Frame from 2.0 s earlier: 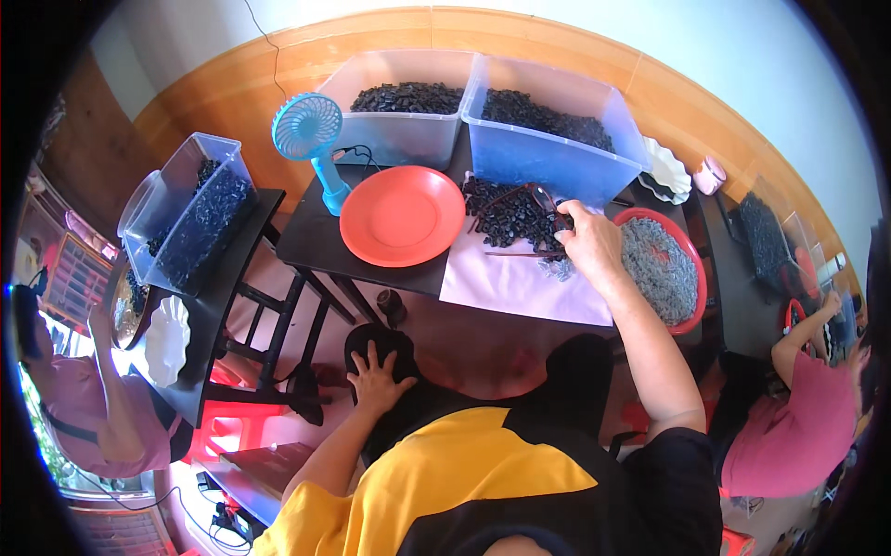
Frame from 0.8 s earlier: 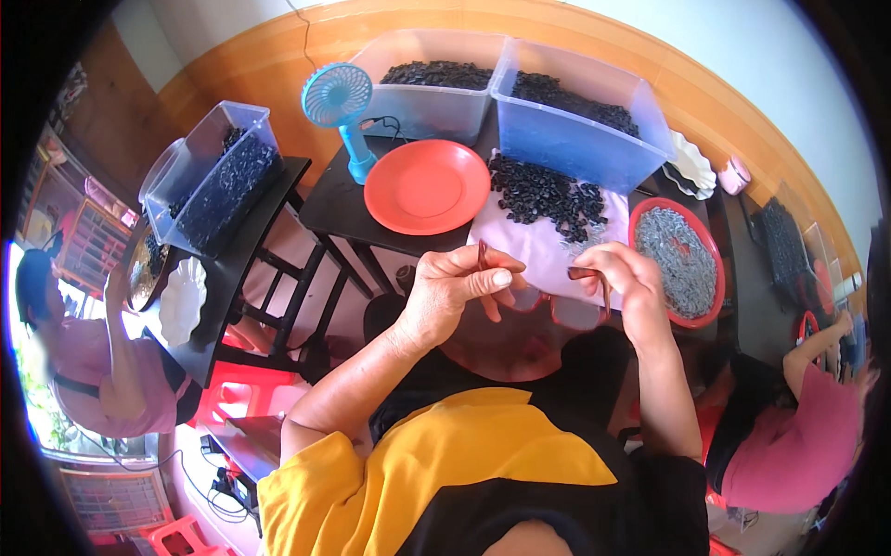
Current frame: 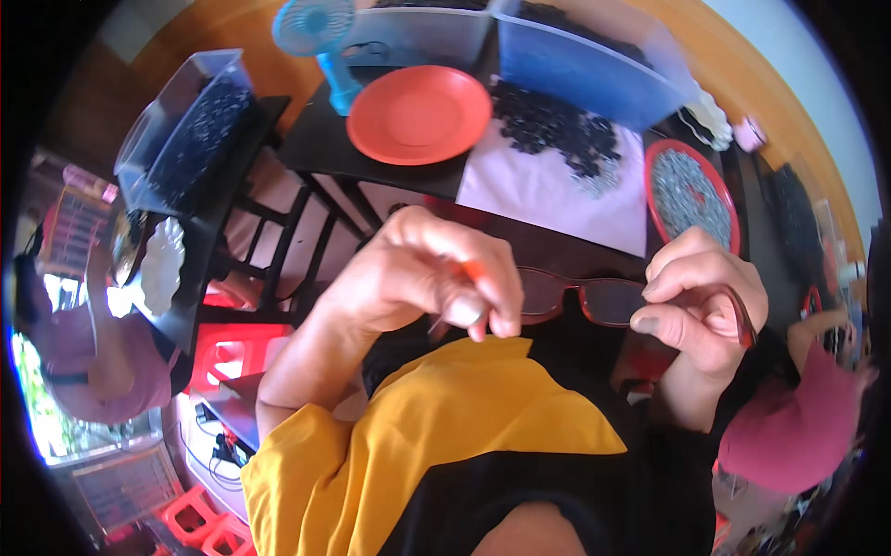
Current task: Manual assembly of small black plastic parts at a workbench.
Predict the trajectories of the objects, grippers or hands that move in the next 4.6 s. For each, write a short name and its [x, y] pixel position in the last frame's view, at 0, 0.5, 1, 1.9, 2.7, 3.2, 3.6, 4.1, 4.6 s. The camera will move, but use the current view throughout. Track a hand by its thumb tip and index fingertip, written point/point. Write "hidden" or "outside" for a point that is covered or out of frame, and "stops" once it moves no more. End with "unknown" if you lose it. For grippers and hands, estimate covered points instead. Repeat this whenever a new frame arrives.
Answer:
red-framed eyeglasses: [572, 289] [655, 348] [647, 382] hidden hidden hidden hidden hidden hidden
left hand: [479, 313]/[495, 313] [463, 434]/[489, 485] [475, 425]/[490, 504] [358, 522]/[372, 555] [363, 517]/[405, 517] [385, 477]/[429, 463] [499, 325]/[495, 327] [488, 325]/[481, 327] [496, 285]/[496, 289]
right hand: [638, 322]/[664, 292] [728, 442]/[770, 381] [691, 487]/[758, 438] [792, 505]/[771, 516] [777, 445]/[779, 434] [761, 425]/[768, 393] [593, 302]/[607, 285] [583, 281]/[590, 272] [583, 283]/[587, 278]

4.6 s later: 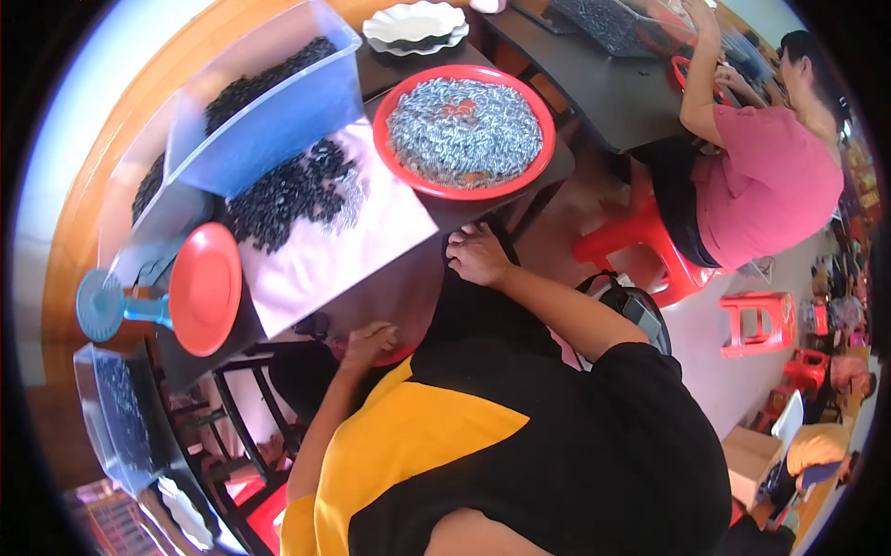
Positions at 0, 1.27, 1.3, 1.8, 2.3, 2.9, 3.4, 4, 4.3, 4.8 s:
red bowl of metal springs: [464, 132] [451, 118] [456, 118] [454, 111] [449, 127] stops
left hand: [389, 331]/[394, 332] [349, 443]/[350, 440] [349, 440]/[350, 437] [355, 436]/[357, 441] [357, 435]/[361, 440] [362, 425]/[362, 430] [214, 413]/[222, 417] [236, 325]/[216, 316] [260, 315]/[238, 306] [288, 304]/[276, 295]
right hand: [452, 263]/[453, 255] [509, 174]/[505, 163] [510, 173]/[506, 162] [497, 166]/[495, 151] [499, 197]/[492, 184] [381, 354]/[358, 351] outside [245, 200]/[235, 202] [243, 222]/[242, 220] [271, 230]/[260, 220]

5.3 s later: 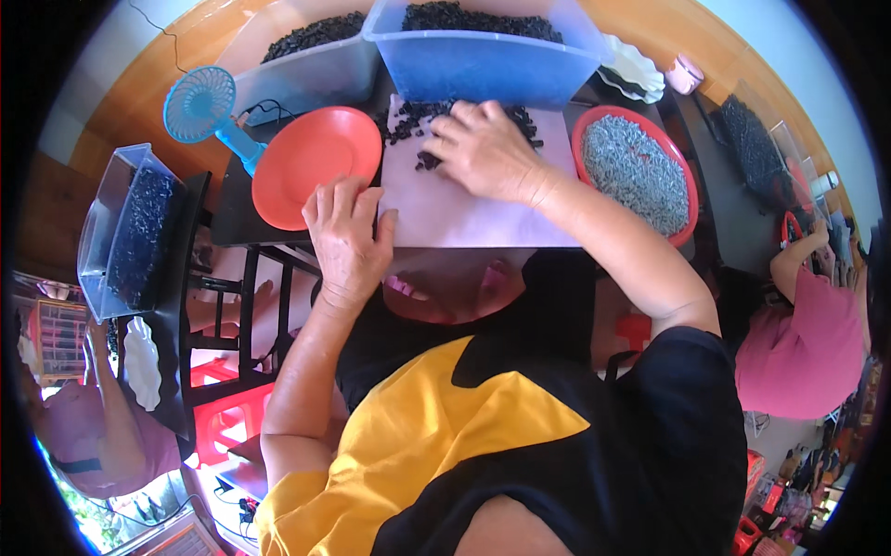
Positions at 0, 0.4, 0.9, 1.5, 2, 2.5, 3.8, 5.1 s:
left hand: [386, 214]/[381, 191] [393, 208]/[393, 189] [440, 349]/[454, 262] outside outside outside [441, 219]/[445, 208] [470, 177]/[480, 191]
right hand: [444, 162]/[432, 144] [588, 187]/[590, 172] [597, 190]/[594, 177] [565, 188]/[561, 181] [556, 192]/[551, 187] [531, 199]/[527, 188] [489, 172]/[487, 167] [486, 181]/[487, 178]

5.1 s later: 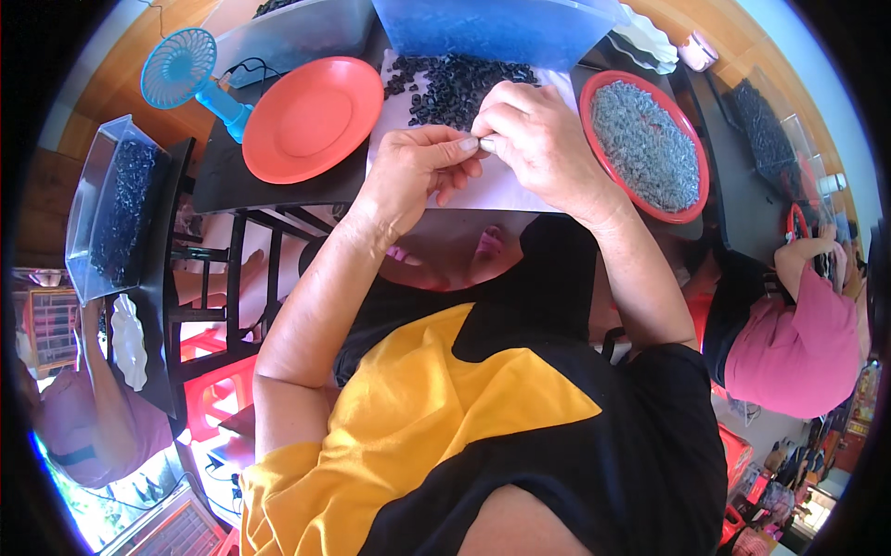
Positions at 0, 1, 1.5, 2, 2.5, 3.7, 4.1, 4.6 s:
small black plastic housing: [479, 143] [472, 144] [460, 148] [468, 145] [473, 141] [478, 148] [475, 151] hidden
left hand: [469, 135]/[479, 151] [467, 147]/[480, 149] [456, 155]/[466, 151] [466, 154]/[475, 151] [471, 151]/[473, 147] [473, 155]/[476, 146] [466, 160]/[471, 147] [499, 161]/[508, 150]
right hand: [486, 140]/[487, 136] [528, 147]/[523, 139] [528, 157]/[520, 156] [525, 155]/[517, 149] [522, 162]/[530, 159] [539, 163]/[532, 152] [540, 159]/[527, 150] [564, 160]/[564, 152]

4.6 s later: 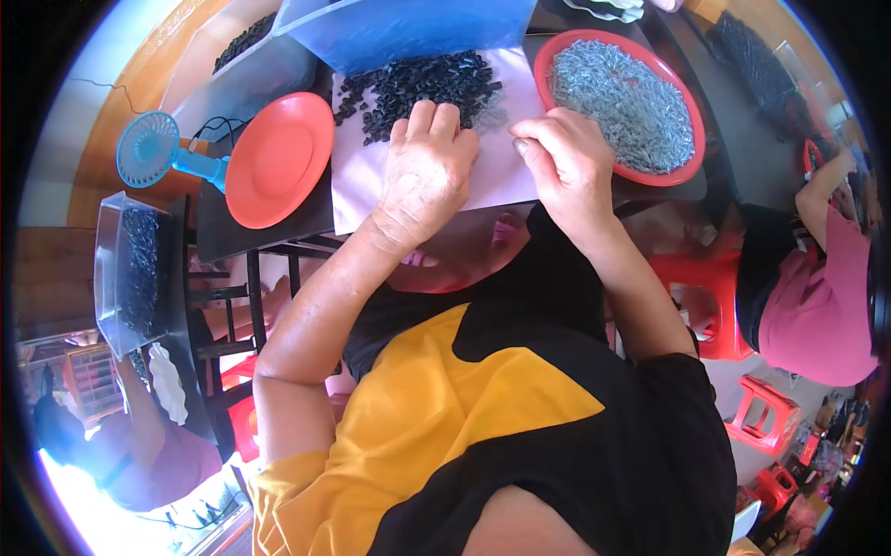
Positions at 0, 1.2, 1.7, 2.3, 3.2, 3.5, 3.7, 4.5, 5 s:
small black plastic housing: hidden [442, 158] [446, 149] [451, 151] [421, 148] stops
small metal spring: hidden [476, 131] [441, 142] [448, 147] hidden hidden hidden hidden hidden
left hand: [462, 157]/[468, 143] [436, 165]/[433, 153] [438, 149]/[445, 148] [440, 149]/[456, 154] [416, 156]/[426, 151] stops
right hand: [525, 140]/[520, 133] [483, 133]/[483, 124] [454, 145]/[449, 137] [461, 159]/[450, 140] [463, 97]/[454, 91] [478, 100]/[467, 97] [467, 112]/[455, 108] [472, 129]/[460, 124] [469, 121]/[460, 118]

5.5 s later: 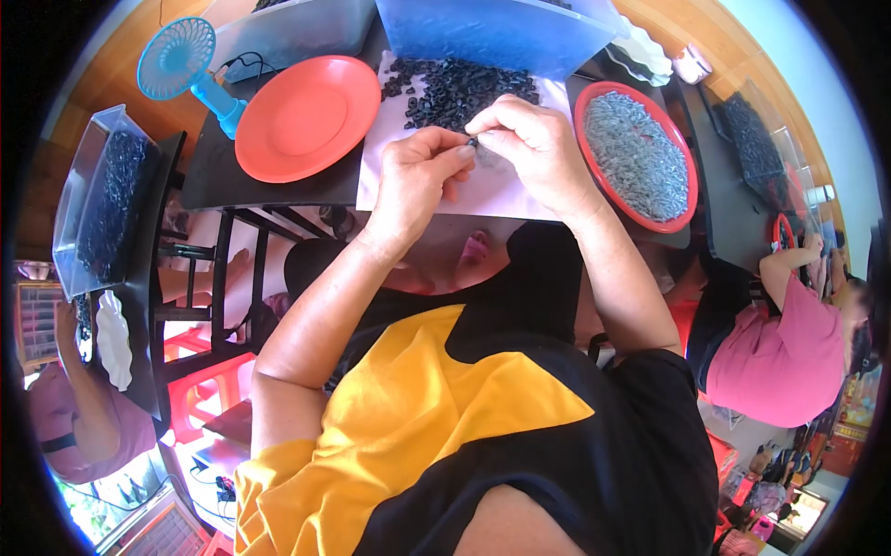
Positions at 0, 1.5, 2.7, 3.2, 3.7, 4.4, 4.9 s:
small black plastic housing: [472, 143] hidden hidden hidden hidden hidden [278, 109]
left hand: [469, 147]/[472, 148] [466, 156]/[471, 153] [461, 164]/[471, 161] [454, 158]/[462, 160] [453, 153]/[470, 146] [351, 97]/[340, 81] [445, 152]/[443, 145]
right hand: [484, 133]/[481, 128] [470, 153]/[457, 136] [453, 168]/[449, 151] [448, 170]/[444, 150] [451, 164]/[447, 133] [516, 73]/[505, 62] [505, 79]/[490, 73]

